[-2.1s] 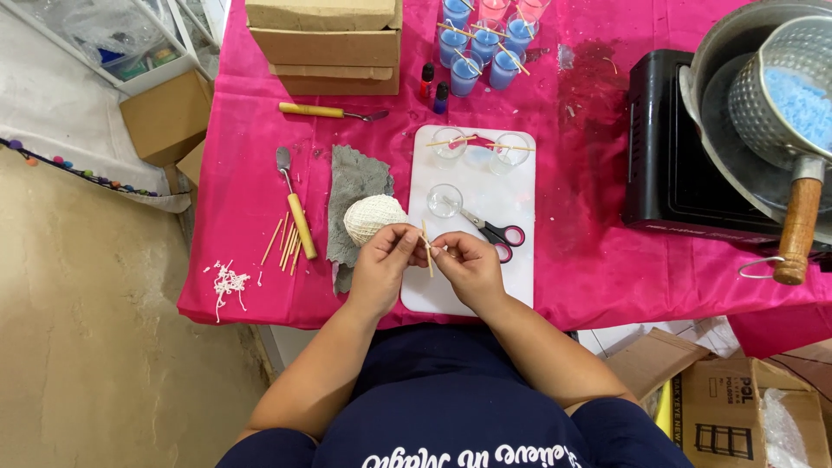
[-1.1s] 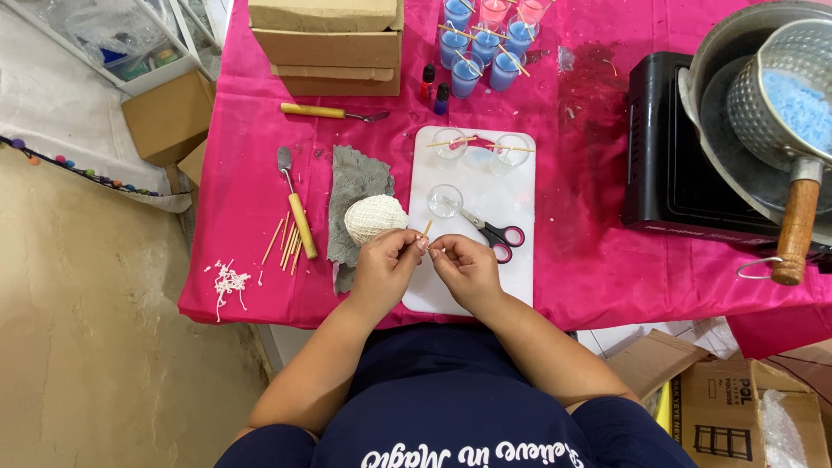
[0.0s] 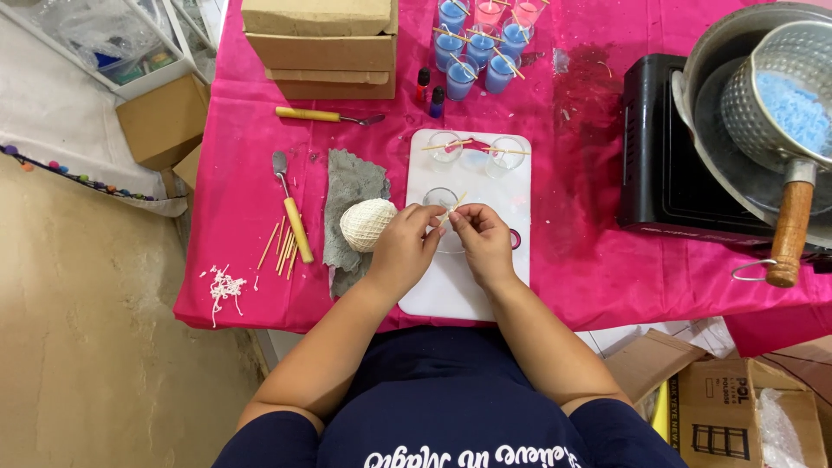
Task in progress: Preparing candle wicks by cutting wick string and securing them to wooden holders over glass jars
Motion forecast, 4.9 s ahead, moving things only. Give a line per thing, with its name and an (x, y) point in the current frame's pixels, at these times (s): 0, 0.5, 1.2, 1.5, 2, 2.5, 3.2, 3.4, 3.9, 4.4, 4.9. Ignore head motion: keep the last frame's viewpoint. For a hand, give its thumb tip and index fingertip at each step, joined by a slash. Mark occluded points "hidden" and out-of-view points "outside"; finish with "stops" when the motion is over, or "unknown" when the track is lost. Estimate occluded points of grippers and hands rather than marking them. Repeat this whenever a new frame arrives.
wooden stick with wick: (450, 213) (456, 210) (457, 211) (456, 209) (456, 207) (437, 195) (410, 193) (407, 194) (408, 198) (409, 200) (413, 204)
small clear glass jar: (441, 202) (441, 202) (446, 202) (443, 202) (441, 202) (434, 203) (427, 216) stops
left hand: (441, 228)/(445, 212) (448, 215)/(444, 209) (450, 228)/(457, 210) (449, 221)/(455, 212) (450, 220)/(452, 216) (435, 212)/(436, 202) (407, 212)/(405, 203) (404, 217)/(400, 207) (406, 225)/(402, 214) (408, 226)/(403, 216) (415, 226)/(409, 215)
right hand: (452, 214)/(455, 213) (455, 213)/(463, 207) (460, 220)/(463, 208) (459, 219)/(464, 208) (457, 219)/(463, 207) (458, 223)/(458, 217) (448, 230)/(450, 224) (447, 229)/(451, 223) (445, 228)/(447, 227) (452, 225)/(452, 228) (459, 223)/(458, 228)

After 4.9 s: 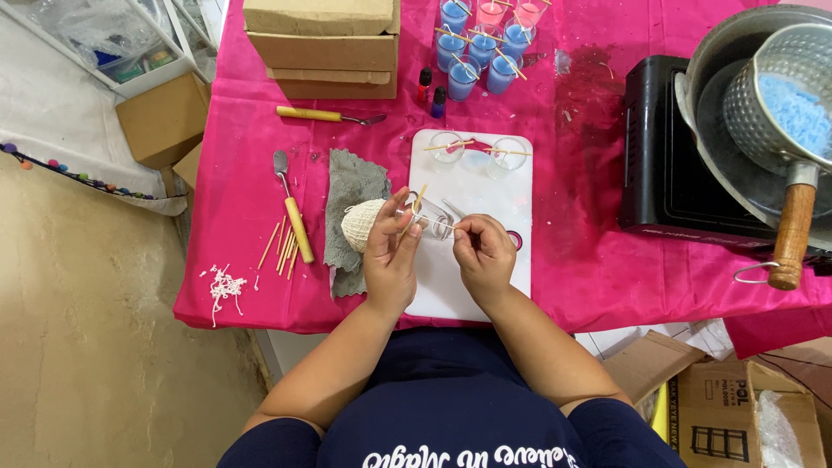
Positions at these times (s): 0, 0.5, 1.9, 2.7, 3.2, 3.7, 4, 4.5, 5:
wooden stick with wick: (415, 205) (472, 221) (434, 251) (422, 240) (412, 231) (398, 223) (397, 223) (401, 228) (402, 228)
black and pink scissors: (512, 239) (512, 239) (512, 239) (484, 235) (482, 231) (448, 261) stops
left hand: (416, 227)/(410, 216) (439, 222)/(425, 197) (432, 254)/(432, 255) (421, 247)/(421, 248) (409, 235)/(409, 238) (395, 223)/(395, 228) (394, 225)/(394, 229) (401, 228)/(399, 233) (401, 230)/(399, 235)
right hand: (460, 225)/(460, 229) (476, 225)/(474, 228) (440, 247)/(440, 250) (498, 261)/(503, 247) (488, 258)/(495, 238) (456, 302)/(453, 267) stops

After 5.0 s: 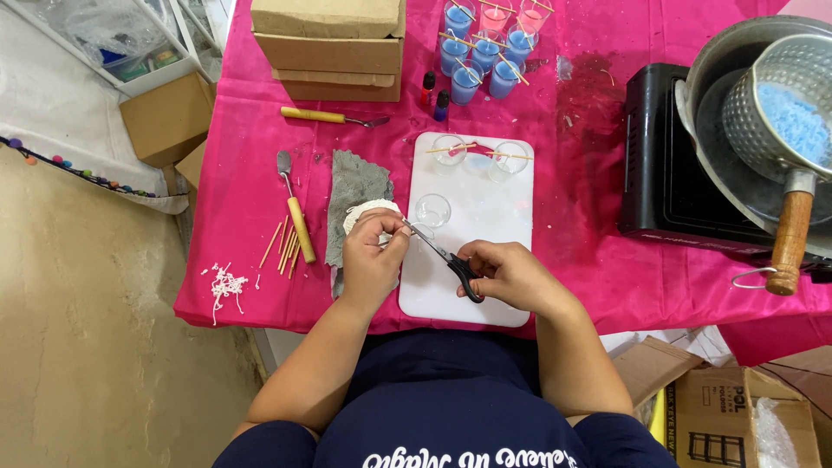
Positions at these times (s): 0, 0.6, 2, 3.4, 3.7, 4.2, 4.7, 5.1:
wooden stick with wick: (406, 227) (405, 225) (426, 241) (437, 224) (435, 221) (440, 210) (439, 207) (437, 199)
black and pink scissors: (452, 261) (453, 256) (467, 231) stops
left hand: (405, 230)/(403, 235) (404, 228)/(403, 234) (400, 219)/(405, 224) (443, 232)/(444, 228) (442, 233)/(443, 231) (447, 239)/(445, 241) (449, 240)/(446, 226) (417, 217)/(409, 191)
right hand: (458, 299)/(455, 268) (456, 288)/(455, 260) (436, 262)/(436, 259) (467, 217)/(465, 218) (463, 212)/(462, 214) (472, 200)/(473, 204) (470, 198)/(470, 200) (465, 193)/(467, 195)

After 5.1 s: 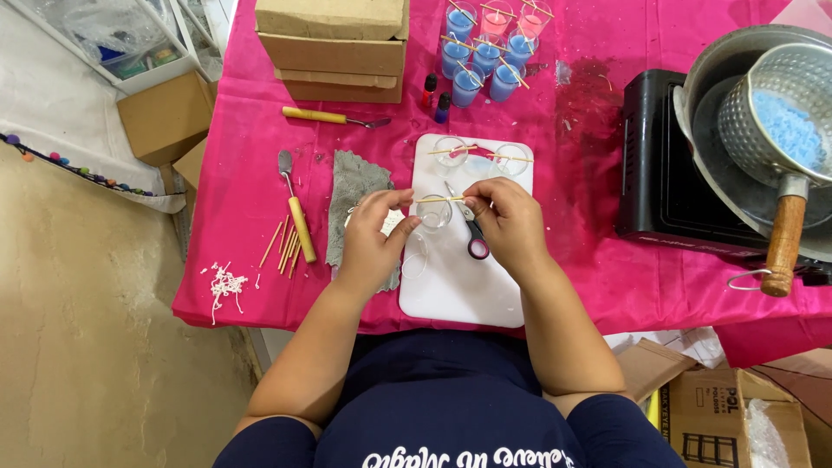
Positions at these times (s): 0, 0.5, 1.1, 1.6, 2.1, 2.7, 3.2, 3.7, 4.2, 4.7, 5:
small clear glass jar: (433, 212) (433, 212) (433, 212) (433, 212) (433, 211) (439, 204) (440, 200) stops
black and pink scissors: (473, 230) (473, 230) (473, 230) (473, 230) (473, 230) (473, 230) (473, 230) (473, 230) (474, 226) (463, 254) (446, 255)
left hand: (420, 218)/(412, 192) (414, 213)/(415, 208) (412, 217)/(415, 213) (401, 212)/(410, 204) (416, 223)/(417, 204) (425, 218)/(426, 194) (426, 211)/(428, 186) (426, 209)/(429, 183) (449, 257)/(453, 246) (434, 287)/(437, 270) (422, 269)/(425, 255)
right hand: (468, 194)/(469, 196) (453, 202)/(454, 201) (452, 209)/(452, 205) (462, 198)/(455, 202) (457, 203)/(453, 204) (461, 196)/(456, 197) (463, 192)/(458, 192) (471, 187)/(466, 182) (471, 246)/(477, 218) (473, 268)/(470, 251) (450, 268)/(448, 250)

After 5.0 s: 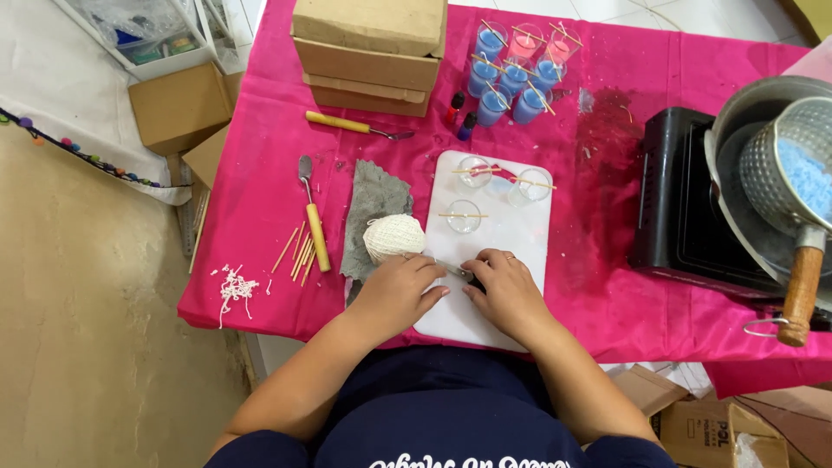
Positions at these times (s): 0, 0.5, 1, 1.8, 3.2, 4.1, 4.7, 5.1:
cardboard box with dividers: (369, 47) (369, 47) (368, 19) (368, 21) (368, 42) stops
small clear glass jar: hidden hidden hidden hidden (356, 33) (525, 223) (518, 229) (517, 226)
left hand: (443, 289)/(446, 274) (359, 120)/(340, 88) (331, 45)/(287, 18) (317, 30)/(323, 15) (362, 43)/(338, 1) (453, 220)/(456, 206) (444, 241)/(449, 233) (393, 225)/(398, 212)
right hand: (468, 288)/(467, 269) (442, 130)/(445, 94) (430, 76)/(434, 34) (385, 28)/outside (360, 55)/(355, 3) (508, 238)/(536, 193) (501, 247)/(536, 198) (494, 243)/(524, 215)

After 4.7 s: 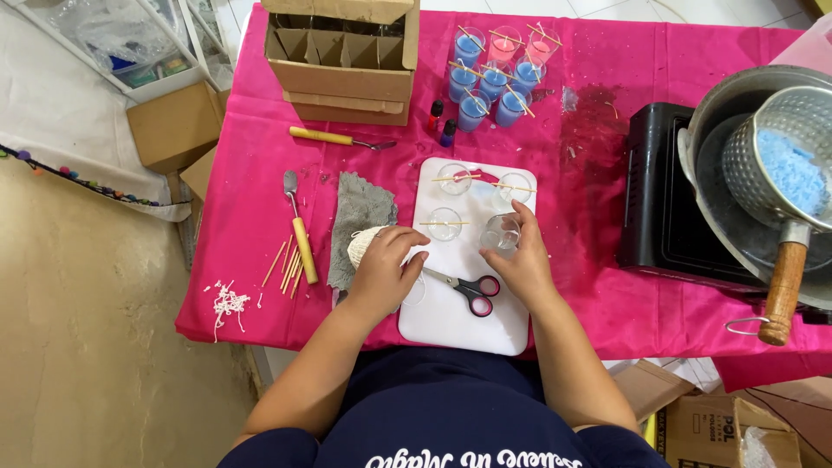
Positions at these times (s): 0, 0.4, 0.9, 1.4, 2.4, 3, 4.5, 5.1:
plain wooden stick: hidden hidden hidden (275, 258) (416, 242) (494, 228) (501, 236) (501, 236)
ball of white wick string: (365, 246) (365, 246) (365, 246) (365, 246) (365, 246) (365, 246) (395, 266) (370, 258)
left hand: (423, 252)/(427, 244) (372, 239)/(375, 227) (275, 254)/(276, 252) (268, 283)/(264, 272) (388, 250)/(392, 241) (454, 237)/(463, 235) (399, 296)/(395, 236) (381, 290)/(353, 221)
right hand: (485, 254)/(517, 203) (473, 251)/(500, 224) (355, 316)/(345, 304) (300, 318)/(289, 296) (440, 240)/(443, 226) (519, 230)/(521, 228) (402, 308)/(401, 289) (430, 298)/(422, 300)

